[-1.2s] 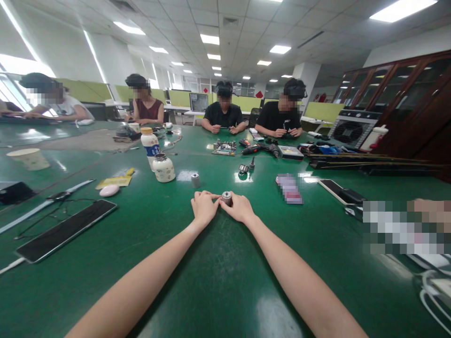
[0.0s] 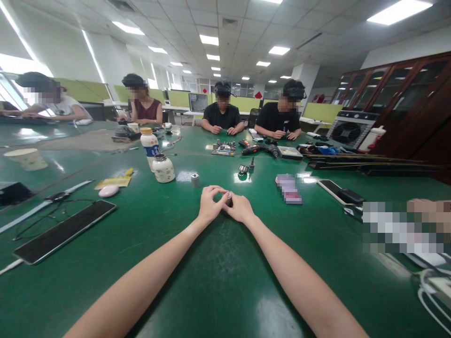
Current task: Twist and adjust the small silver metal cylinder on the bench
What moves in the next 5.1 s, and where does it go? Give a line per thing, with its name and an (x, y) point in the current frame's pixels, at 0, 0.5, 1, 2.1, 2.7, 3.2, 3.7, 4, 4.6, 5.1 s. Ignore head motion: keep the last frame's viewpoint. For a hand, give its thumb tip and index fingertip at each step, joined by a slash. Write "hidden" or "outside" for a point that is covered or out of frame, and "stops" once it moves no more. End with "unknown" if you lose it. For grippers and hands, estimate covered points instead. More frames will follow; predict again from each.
left hand: (227, 194)/(228, 194) (219, 194)/(219, 194) (224, 190)/(225, 190) (226, 191)/(226, 191) (219, 197)/(219, 198) (227, 192)/(227, 192) (226, 194)/(227, 188) (227, 192)/(227, 194) (219, 196)/(218, 196) (225, 190)/(225, 190)

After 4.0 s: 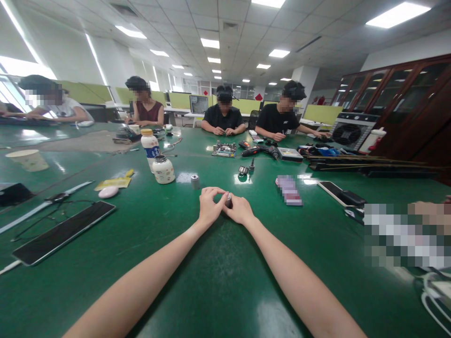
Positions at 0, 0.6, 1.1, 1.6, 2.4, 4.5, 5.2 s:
left hand: (227, 194)/(227, 195) (219, 198)/(218, 197) (224, 192)/(224, 191) (227, 195)/(228, 194) (223, 190)/(224, 190) unknown

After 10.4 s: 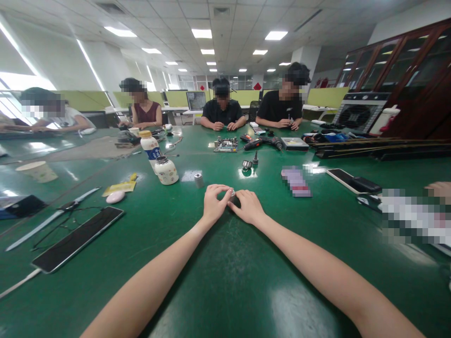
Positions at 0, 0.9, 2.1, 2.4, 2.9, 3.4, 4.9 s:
left hand: (231, 190)/(232, 190) (226, 190)/(227, 189) (226, 188)/(228, 187) (224, 196)/(224, 195) (230, 190)/(231, 188) stops

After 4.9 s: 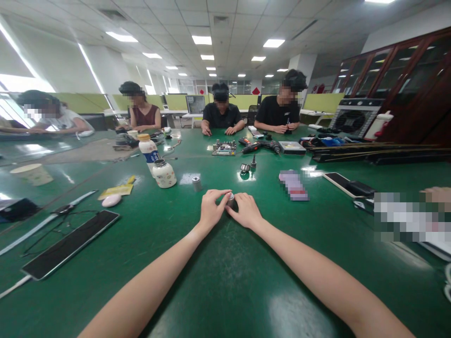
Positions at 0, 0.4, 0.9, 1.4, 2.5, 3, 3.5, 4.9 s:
left hand: (229, 195)/(231, 192) (230, 195)/(233, 193) (230, 195)/(230, 193) (222, 197)/(221, 198) (229, 195)/(230, 193) (230, 195)/(231, 191) (233, 200)/(236, 195) (234, 203)/(230, 197)

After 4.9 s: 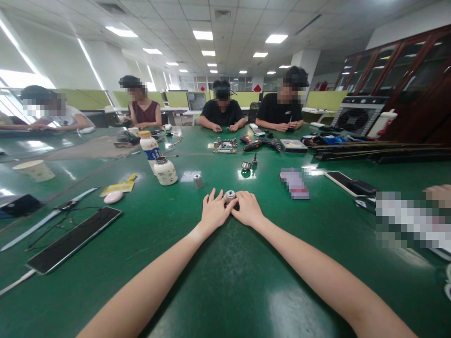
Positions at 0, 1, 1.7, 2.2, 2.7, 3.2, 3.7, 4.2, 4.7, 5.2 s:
left hand: (236, 201)/(231, 195) (237, 201)/(239, 191) (236, 200)/(238, 191) (237, 199)/(239, 192) (237, 199)/(239, 192) (231, 195)/(233, 186) (234, 200)/(231, 195) (235, 198)/(231, 183) (238, 201)/(239, 187) (236, 201)/(239, 191)
right hand: (231, 206)/(233, 200) (230, 205)/(232, 198) (232, 201)/(236, 190) (263, 181)/(274, 174) (265, 180)/(272, 173) (230, 201)/(230, 198) (231, 204)/(231, 199) stops

